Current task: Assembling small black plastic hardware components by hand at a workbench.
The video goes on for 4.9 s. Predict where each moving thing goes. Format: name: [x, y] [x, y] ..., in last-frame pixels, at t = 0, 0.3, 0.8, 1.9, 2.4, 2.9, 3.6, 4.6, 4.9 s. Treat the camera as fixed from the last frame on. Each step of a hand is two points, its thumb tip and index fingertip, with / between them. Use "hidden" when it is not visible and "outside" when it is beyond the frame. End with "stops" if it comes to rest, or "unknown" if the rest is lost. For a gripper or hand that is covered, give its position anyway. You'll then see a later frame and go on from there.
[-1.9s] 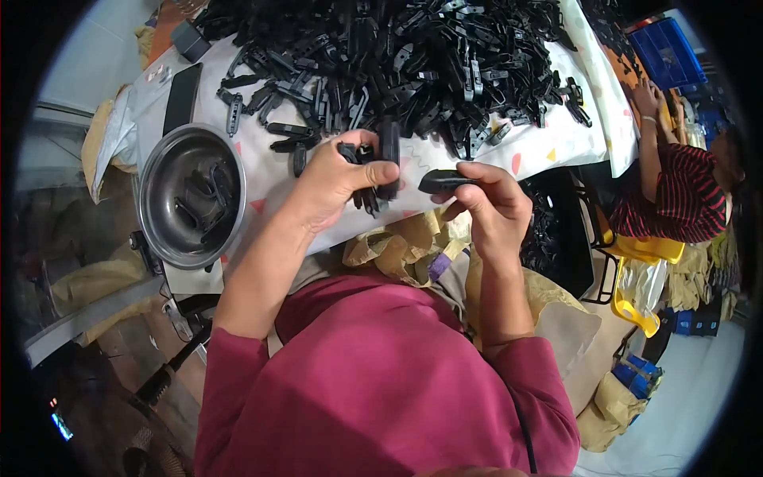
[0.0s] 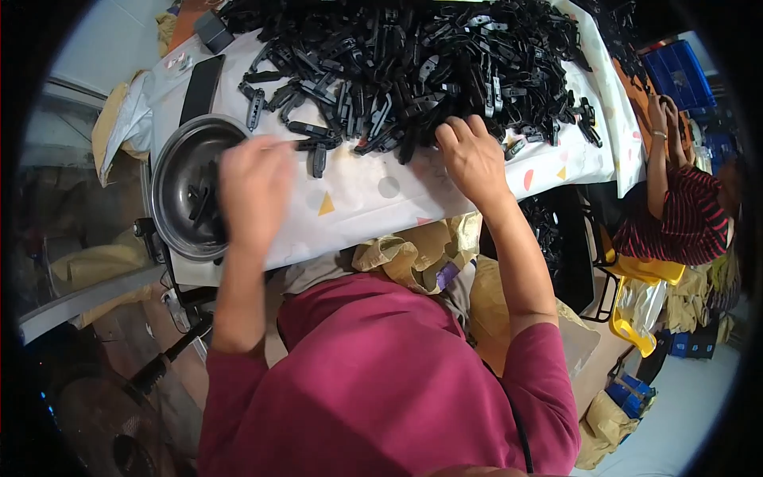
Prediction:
black plastic clip base: hidden [465, 153] [433, 194] [347, 156] [358, 164] [357, 165] [373, 184] hidden hidden
long black plastic clip lever: hidden hidden [387, 173] [371, 143] [376, 155] [360, 156] hidden hidden hidden
black plastic clip base: hidden hidden hidden hidden [451, 131] [422, 184] [407, 195] hidden hidden
long black plastic clip lever: hidden hidden hidden hidden hidden [390, 180] [416, 177] hidden hidden
left hand: [280, 164]/[272, 146] [373, 161]/[371, 157] [394, 183]/[390, 153] [353, 161]/[354, 144] [372, 166]/[369, 158] [378, 160]/[382, 159] [408, 233]/[393, 180] [429, 186]/[425, 180] [427, 174]/[414, 166]
right hand: [445, 143]/[442, 129] [456, 160]/[466, 148] [452, 192]/[450, 178] [414, 130]/[415, 107] [449, 140]/[452, 126] [441, 181]/[439, 166] [425, 207]/[425, 200] [456, 140]/[455, 133] [448, 143]/[449, 138]

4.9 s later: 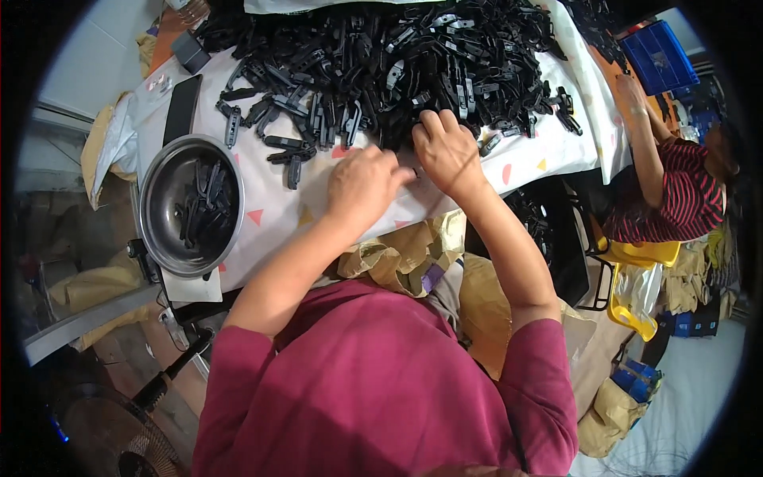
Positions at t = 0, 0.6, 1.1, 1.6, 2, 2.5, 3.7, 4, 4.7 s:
black plastic clip base: hidden [387, 172] [373, 197] [318, 138] [341, 163] [340, 167] [330, 140] [328, 134] [300, 189]
long black plastic clip lever: hidden [366, 150] [378, 183] hidden hidden hidden hidden hidden hidden
black plastic clip base: hidden hidden hidden hidden hidden hidden hidden [396, 154] [361, 196]
left hand: [405, 178]/[391, 170] [362, 163]/[360, 149] [370, 206]/[365, 171] [329, 143]/[329, 130] [334, 160]/[331, 155] [363, 169]/[361, 163] [355, 116]/[340, 108] [345, 142]/[337, 137] [347, 205]/[345, 178]
right hand: [424, 145]/[425, 140] [403, 173]/[402, 154] [389, 204]/[400, 186] [432, 162]/[434, 141] [431, 162]/[431, 157] [408, 184]/[413, 166] [424, 156]/[432, 144] [406, 168]/[403, 150] [369, 208]/[386, 167]

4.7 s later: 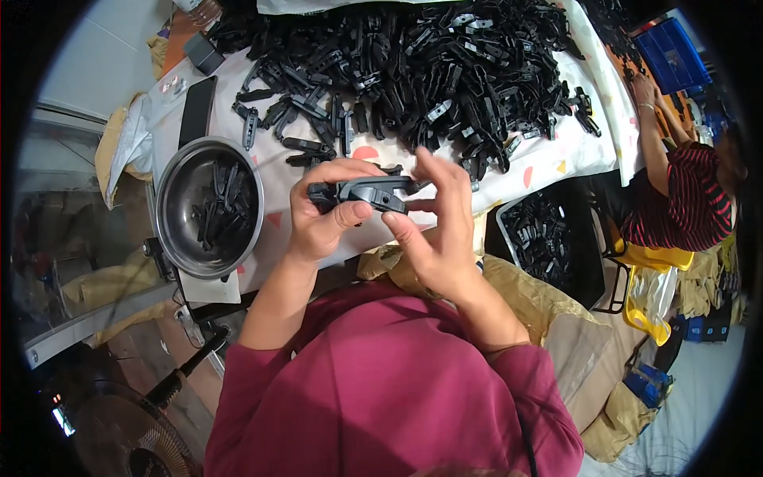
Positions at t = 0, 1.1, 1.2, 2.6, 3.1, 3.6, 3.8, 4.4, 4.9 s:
long black plastic clip lever: hidden [390, 170] [390, 170] [337, 145] [326, 149] [343, 167] [345, 182] [326, 202] hidden
black plastic clip base: hidden hidden hidden hidden [445, 141] [414, 163] [393, 183] [373, 195] [280, 129]
long black plastic clip lever: hidden hidden hidden hidden [355, 144] [378, 160] [385, 165] [365, 185] hidden
left hand: [369, 210]/[367, 183] [370, 170]/[361, 156] [375, 170]/[364, 159] [348, 154]/[341, 128] [349, 146]/[343, 148] [375, 167]/[364, 160] [374, 183]/[363, 173] [365, 210]/[359, 176] [300, 120]/[296, 112]
right hand: [392, 213]/[409, 172] [437, 191]/[433, 175] [437, 190]/[434, 173] [431, 123]/[446, 97] [441, 145]/[449, 127] [429, 162]/[426, 147] [410, 183]/[412, 169] [384, 209]/[392, 178] [366, 142]/[382, 126]

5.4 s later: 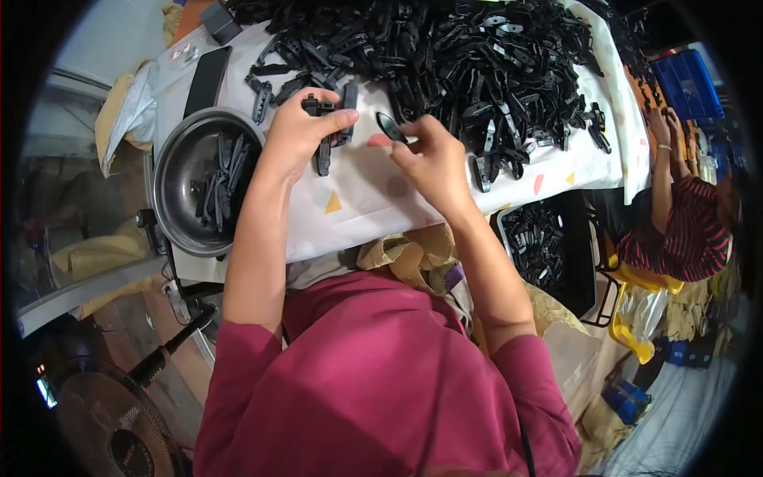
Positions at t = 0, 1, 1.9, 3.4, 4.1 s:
black plastic clip base: [315, 107] [377, 180] hidden hidden hidden
black plastic clip base: [391, 129] [404, 192] hidden hidden hidden
long black plastic clip lever: [347, 110] [407, 173] hidden hidden hidden
black plastic clip base: hidden hidden hidden [396, 195] [329, 123]
left hand: [356, 114]/[342, 105] [412, 223]/[401, 179] [311, 141]/[312, 140] [379, 208]/[388, 175] [326, 140]/[316, 121]
right hand: [397, 145]/[407, 135] [423, 197]/[427, 184] [434, 127]/[428, 119] [396, 209]/[423, 158] [478, 123]/[476, 109]

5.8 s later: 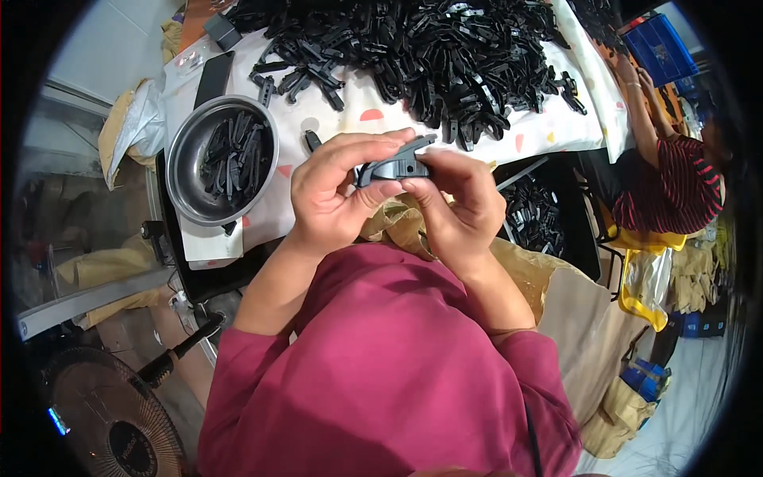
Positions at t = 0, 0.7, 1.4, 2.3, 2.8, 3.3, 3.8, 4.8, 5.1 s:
long black plastic clip lever: hidden hidden [336, 90] [406, 98] hidden hidden hidden hidden hidden
left hand: [394, 185]/[395, 143] [329, 85]/[309, 86] [344, 97]/[328, 95] [414, 129]/[402, 81] [254, 123]/[231, 103] [375, 121]/[374, 115] [349, 117]/[350, 108] [397, 126]/[404, 108] [399, 150]/[401, 120]
right hand: [408, 180]/[431, 144] [451, 138]/[461, 123] [446, 91]/[454, 88] [413, 123]/[431, 91] [401, 150]/[414, 132] [409, 132]/[416, 124] [420, 123]/[423, 120] [420, 136]/[424, 122] [413, 146]/[429, 116]

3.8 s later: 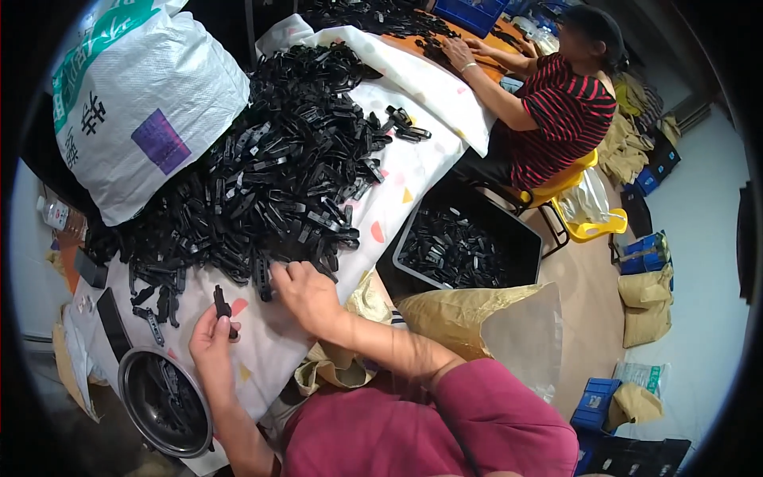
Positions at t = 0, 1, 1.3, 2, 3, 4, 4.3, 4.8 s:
long black plastic clip lever: [222, 308] [218, 356] [224, 358] hidden hidden hidden hidden hidden
black plastic clip base: hidden [263, 334] [269, 334] hidden [208, 315] [245, 366] [185, 341] [196, 334]
long black plastic clip lever: hidden hidden hidden [255, 280] [224, 290] [254, 345] hidden hidden
black plastic clip base: hidden hidden hidden hidden [264, 287] [261, 341] hidden hidden
black plastic clip base: hidden hidden hidden hidden hidden [225, 303] [230, 294] [288, 289]
left hand: [224, 319]/[220, 305] [253, 341]/[249, 313] [271, 349]/[255, 324] [261, 292]/[248, 292] [218, 299]/[222, 285] [268, 365]/[248, 343] [205, 333]/[193, 318] [215, 268]/[223, 260]
right hand: [280, 283]/[280, 279] [277, 331]/[270, 323] [279, 339]/[271, 306] [297, 238]/[295, 225] [267, 272]/[271, 270] [258, 352]/[241, 321] [243, 307]/[237, 285] [292, 296]/[284, 279]

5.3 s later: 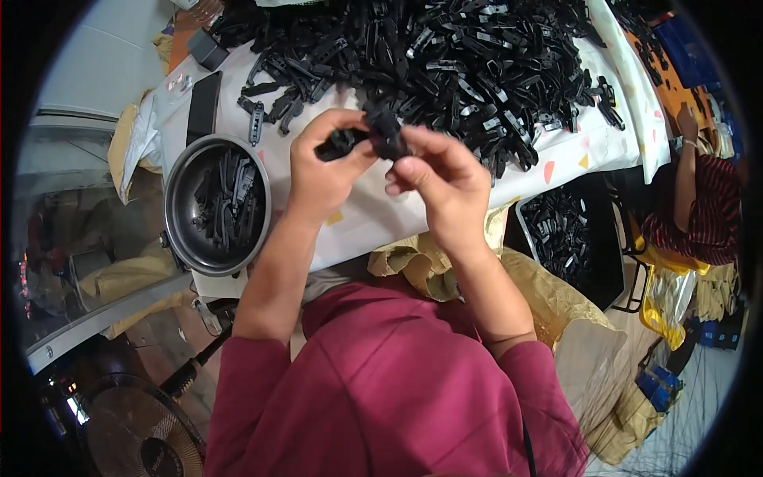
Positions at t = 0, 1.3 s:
left hand: [382, 146]/[370, 127] [248, 172]/[219, 150]
right hand: [405, 159]/[405, 130] [384, 120]/[376, 100]

